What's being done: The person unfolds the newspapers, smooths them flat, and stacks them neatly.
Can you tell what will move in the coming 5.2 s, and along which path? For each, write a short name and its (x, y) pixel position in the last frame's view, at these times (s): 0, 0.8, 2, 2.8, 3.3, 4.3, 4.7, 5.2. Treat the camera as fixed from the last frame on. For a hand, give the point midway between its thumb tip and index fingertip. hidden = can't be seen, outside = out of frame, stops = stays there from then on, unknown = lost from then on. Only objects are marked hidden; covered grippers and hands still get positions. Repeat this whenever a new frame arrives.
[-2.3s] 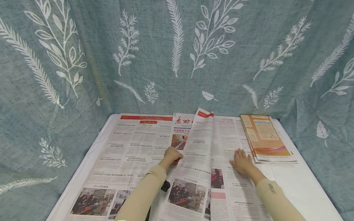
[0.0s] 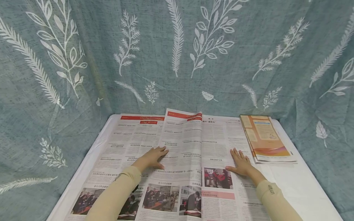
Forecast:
newspaper with red banner and photos: (200, 167) (194, 166) (191, 166) (185, 165) (183, 164) stops
left hand: (160, 158) (147, 158) (164, 157) (154, 158) (151, 157) (138, 158) (134, 158) (133, 158)

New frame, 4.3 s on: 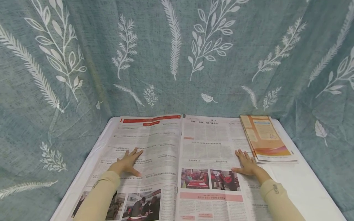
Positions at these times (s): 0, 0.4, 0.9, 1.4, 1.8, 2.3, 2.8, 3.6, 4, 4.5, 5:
left hand: (136, 162) (133, 161) (132, 161) (132, 161) (132, 161) (150, 160) (173, 165) stops
right hand: (224, 159) (225, 159) (225, 159) (225, 159) (226, 159) (223, 159) (222, 159) (229, 153) (242, 145) (246, 148) (248, 153)

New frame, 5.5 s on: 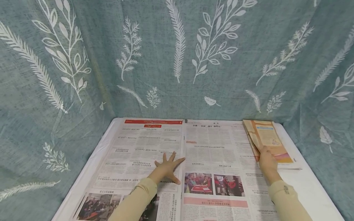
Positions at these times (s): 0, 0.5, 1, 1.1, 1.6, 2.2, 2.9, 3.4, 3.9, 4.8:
newspaper with orange back page: (267, 141) (265, 141) (257, 142) (255, 142) (243, 141) (224, 142) (208, 145) stops
right hand: (253, 153) (248, 152) (238, 146) (236, 145) (225, 146) (206, 148) (186, 157) (183, 165) (185, 166) (203, 155)

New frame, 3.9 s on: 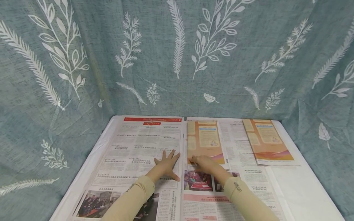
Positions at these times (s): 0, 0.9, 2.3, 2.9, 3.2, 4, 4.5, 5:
newspaper with orange back page: (206, 143) (207, 143) (207, 143) (207, 144) (207, 144) (206, 143) (204, 142) (196, 141)
left hand: (173, 164) (180, 155) (191, 159) (189, 149) (188, 149) (190, 150) (186, 146) (172, 137)
right hand: (184, 163) (203, 152) (220, 149) (216, 154) (213, 156) stops

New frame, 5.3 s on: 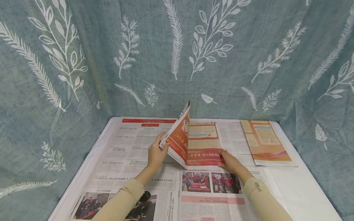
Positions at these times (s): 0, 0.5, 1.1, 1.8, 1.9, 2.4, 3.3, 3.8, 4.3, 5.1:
newspaper with orange back page: (191, 143) (189, 142) (191, 141) (191, 142) (191, 142) (191, 144) (191, 145) (191, 148) (193, 153) (194, 160)
left hand: (161, 137) (149, 146) (155, 157) (154, 156) (154, 156) (152, 161) (147, 163) (149, 149) (152, 153) (152, 144)
right hand: (211, 157) (212, 156) (214, 158) (214, 159) (214, 158) (218, 158) (219, 160) (218, 154) (221, 144) (217, 146)

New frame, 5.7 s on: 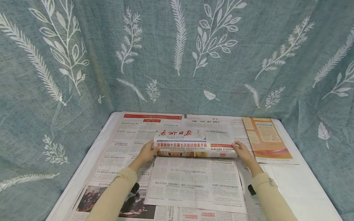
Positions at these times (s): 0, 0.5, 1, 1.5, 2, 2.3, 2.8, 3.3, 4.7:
left hand: (154, 143) (151, 140) (153, 139) (153, 135) (179, 156) (180, 159) unknown
right hand: (222, 142) (220, 146) (222, 142) (219, 148) (224, 150) (226, 154) (229, 160) stops

